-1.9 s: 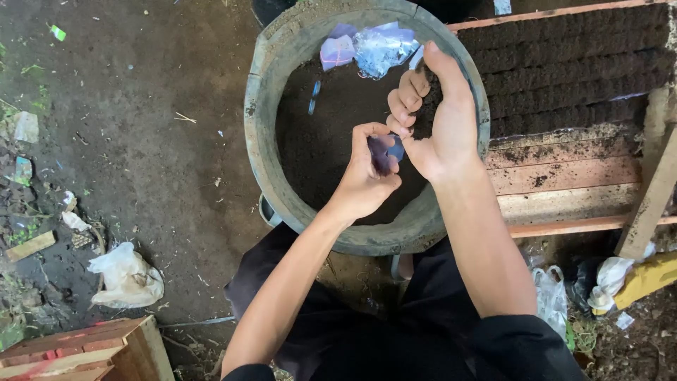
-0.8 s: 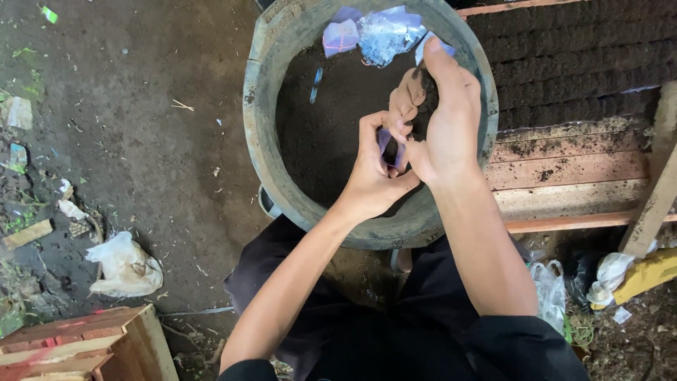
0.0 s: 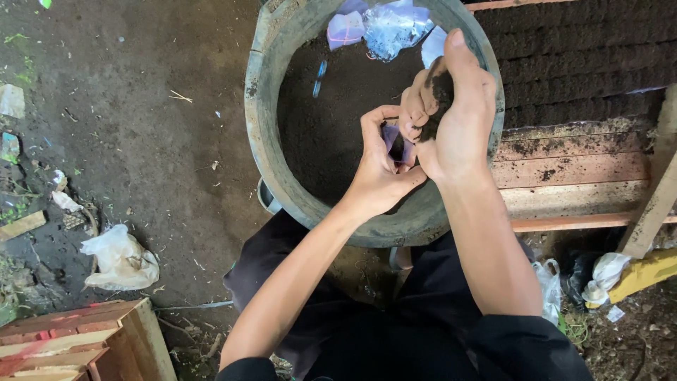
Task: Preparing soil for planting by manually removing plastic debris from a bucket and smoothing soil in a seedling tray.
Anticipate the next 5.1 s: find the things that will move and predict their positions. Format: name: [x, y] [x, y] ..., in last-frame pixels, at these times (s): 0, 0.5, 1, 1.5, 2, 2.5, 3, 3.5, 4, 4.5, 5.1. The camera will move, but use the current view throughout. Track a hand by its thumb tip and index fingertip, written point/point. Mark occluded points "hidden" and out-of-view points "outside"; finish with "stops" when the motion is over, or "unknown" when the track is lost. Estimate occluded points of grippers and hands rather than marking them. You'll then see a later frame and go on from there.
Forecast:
small purple plastic seedling bag: [398, 146] [403, 145] [402, 145] [399, 143] [395, 140] [398, 135] [382, 124] [378, 135] [401, 147] [381, 138] [433, 115]
left hand: [425, 165]/[405, 117] [427, 167]/[411, 119] [423, 166]/[408, 120] [379, 132]/[398, 116] [368, 125]/[398, 114] [373, 121]/[396, 114] [370, 95]/[404, 85] [364, 101]/[390, 122] [384, 108]/[412, 116] [370, 108]/[406, 104] [354, 117]/[409, 75]
right hand: [450, 41]/[436, 106] [468, 40]/[440, 109] [475, 36]/[440, 107] [484, 34]/[444, 109] [461, 40]/[437, 111] [501, 27]/[470, 101] [598, 26]/[531, 113] [555, 24]/[498, 106] [501, 37]/[462, 124] [519, 88]/[415, 97] [411, 124]/[421, 103]

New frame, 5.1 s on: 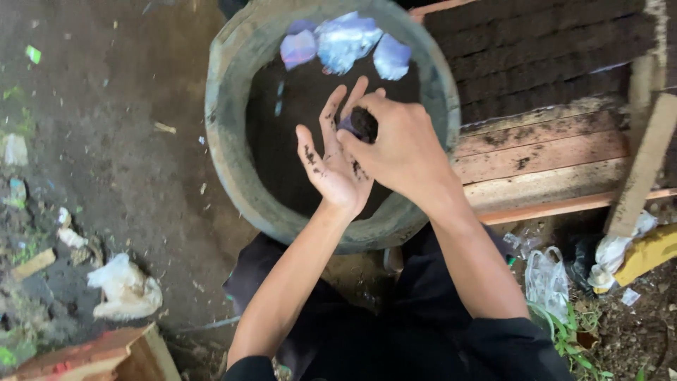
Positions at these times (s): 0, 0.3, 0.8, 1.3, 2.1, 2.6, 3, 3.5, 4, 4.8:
small purple plastic seedling bag: [361, 124] [457, 140] [657, 82] [633, 70] hidden hidden hidden hidden hidden hidden
small purple plastic seedling bag: [366, 145] [366, 145] [366, 145] [366, 145] [366, 145] [348, 150] [342, 133] [349, 134] [356, 134] [338, 134]
left hand: [295, 133]/[342, 88] [358, 109]/[339, 81] [407, 124]/[352, 77] [395, 118]/[345, 70] [361, 109]/[351, 111] [316, 130]/[313, 111] [328, 111]/[337, 117] [346, 122]/[351, 122] [353, 120]/[354, 138] [344, 128]/[348, 121]
right hand: [338, 134]/[350, 113] [442, 152]/[462, 112] [642, 82]/outside [659, 62]/[656, 60] [414, 119]/[409, 110] [336, 145]/[341, 143] [347, 103]/[364, 130] [366, 113]/[381, 134] [439, 103]/[390, 111] [389, 121]/[362, 106]

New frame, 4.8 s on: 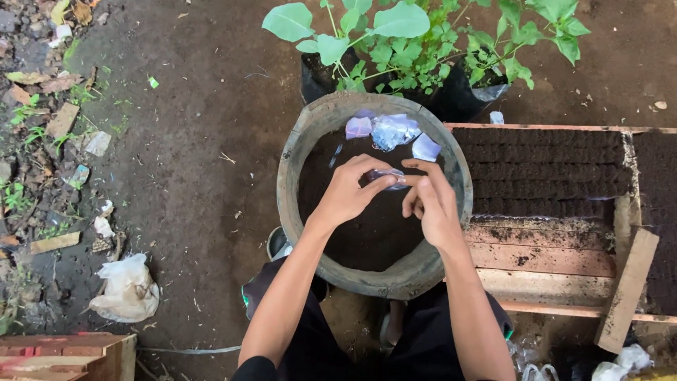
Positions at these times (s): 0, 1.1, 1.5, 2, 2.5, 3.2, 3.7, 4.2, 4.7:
small purple plastic seedling bag: [387, 178] [351, 189] [328, 182] [309, 181] [291, 172] [330, 176] [380, 200] [391, 204] [393, 206]
left hand: [393, 175]/[395, 172] [342, 179]/[340, 178] [330, 187]/[326, 180] [327, 178]/[316, 176] [314, 172]/[301, 168] [346, 182]/[337, 169] [391, 206]/[385, 197] [400, 212]/[396, 202] [413, 217]/[406, 201]
right hand: [426, 176]/[406, 166] [398, 170]/[344, 182] [377, 174]/[329, 181] [340, 172]/[347, 207] [308, 206]/[329, 221] [345, 165]/[344, 180] [425, 131]/[432, 163] [423, 128]/[435, 166] [418, 131]/[425, 175]

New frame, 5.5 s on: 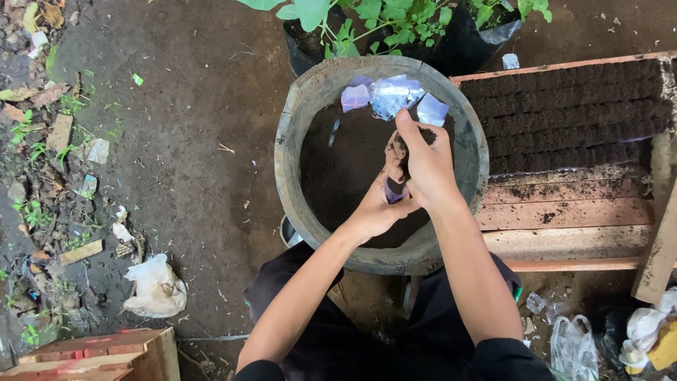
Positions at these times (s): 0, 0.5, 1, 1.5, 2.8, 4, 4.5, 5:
small purple plastic seedling bag: [395, 189] [395, 191] [391, 190] [388, 186] [413, 155] [653, 146] [670, 144] hidden
short wooden slat: [658, 243] [658, 243] [658, 243] [658, 243] [658, 243] [658, 243] [658, 243] [637, 233]
left hand: [423, 199]/[414, 184] [422, 210]/[402, 186] [426, 211]/[412, 178] [421, 202]/[404, 173] [363, 163]/[398, 141] [342, 164]/[317, 122] [359, 164]/[351, 127] [465, 169]/[433, 123]
right hand: [404, 108]/[410, 158] [403, 113]/[407, 161] [401, 121]/[401, 173] [416, 121]/[408, 172] [399, 160]/[406, 147] [673, 147]/[650, 141] outside [667, 239]/[658, 242]

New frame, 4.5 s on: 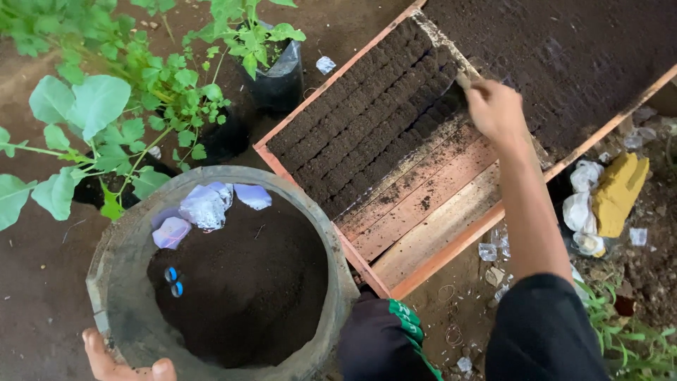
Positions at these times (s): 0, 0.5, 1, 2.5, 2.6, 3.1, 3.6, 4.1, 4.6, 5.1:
short wooden slat: [532, 148] [499, 165] [418, 163] [395, 166] [394, 167] [394, 166] [396, 170] [506, 184] [521, 152] [512, 160]
left hand: [161, 358]/[113, 343] [240, 320]/[186, 287] [471, 97]/[454, 96] [459, 115]/[428, 117] [458, 115]/[427, 119] [460, 116]/[426, 119] [462, 129]/[431, 122] [475, 103]/[460, 93] [245, 215]/[233, 223] [137, 315]/[52, 318]
right hand: [463, 81]/[462, 87] [509, 182]/[508, 183] [424, 159]/[432, 162] [381, 173]/[407, 161] [377, 178]/[402, 167] [378, 176]/[402, 164] [386, 172]/[403, 172] [523, 190]/[515, 176] [498, 158]/[535, 144] [250, 210]/[244, 167]

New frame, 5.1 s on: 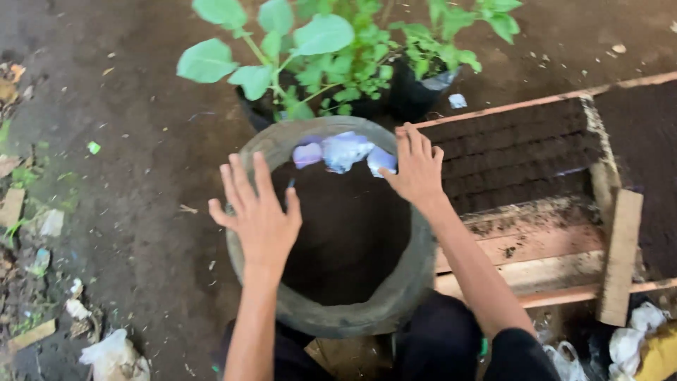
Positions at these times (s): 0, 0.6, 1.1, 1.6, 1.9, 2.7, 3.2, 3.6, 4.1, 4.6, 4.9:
small shiny blue plastic bag: hidden hidden [320, 235] [321, 252] [321, 252] [315, 237] [293, 240] stops
small shiny blue plastic bag: hidden hidden hidden [352, 230] [348, 237] [337, 238] [328, 240] [298, 233] stops
left hand: [290, 193]/[257, 157] [229, 202]/[184, 166] [224, 199]/[180, 166] [211, 202]/[175, 171] [210, 201]/[174, 173] [221, 199]/[193, 174] [225, 200]/[198, 176] [209, 208]/[190, 181] [195, 218]/[185, 182] [199, 218]/[185, 181] [201, 214]/[187, 179]
right hand: [381, 173]/[399, 138] [389, 153]/[403, 151] [322, 231]/[324, 231] [350, 226]/[360, 228] [328, 228]/[341, 214] [337, 243]/[351, 244] [335, 234]/[343, 230] [331, 134]/[339, 125] [315, 135]/[326, 116] [318, 125]/[322, 121] [313, 141]/[315, 143]

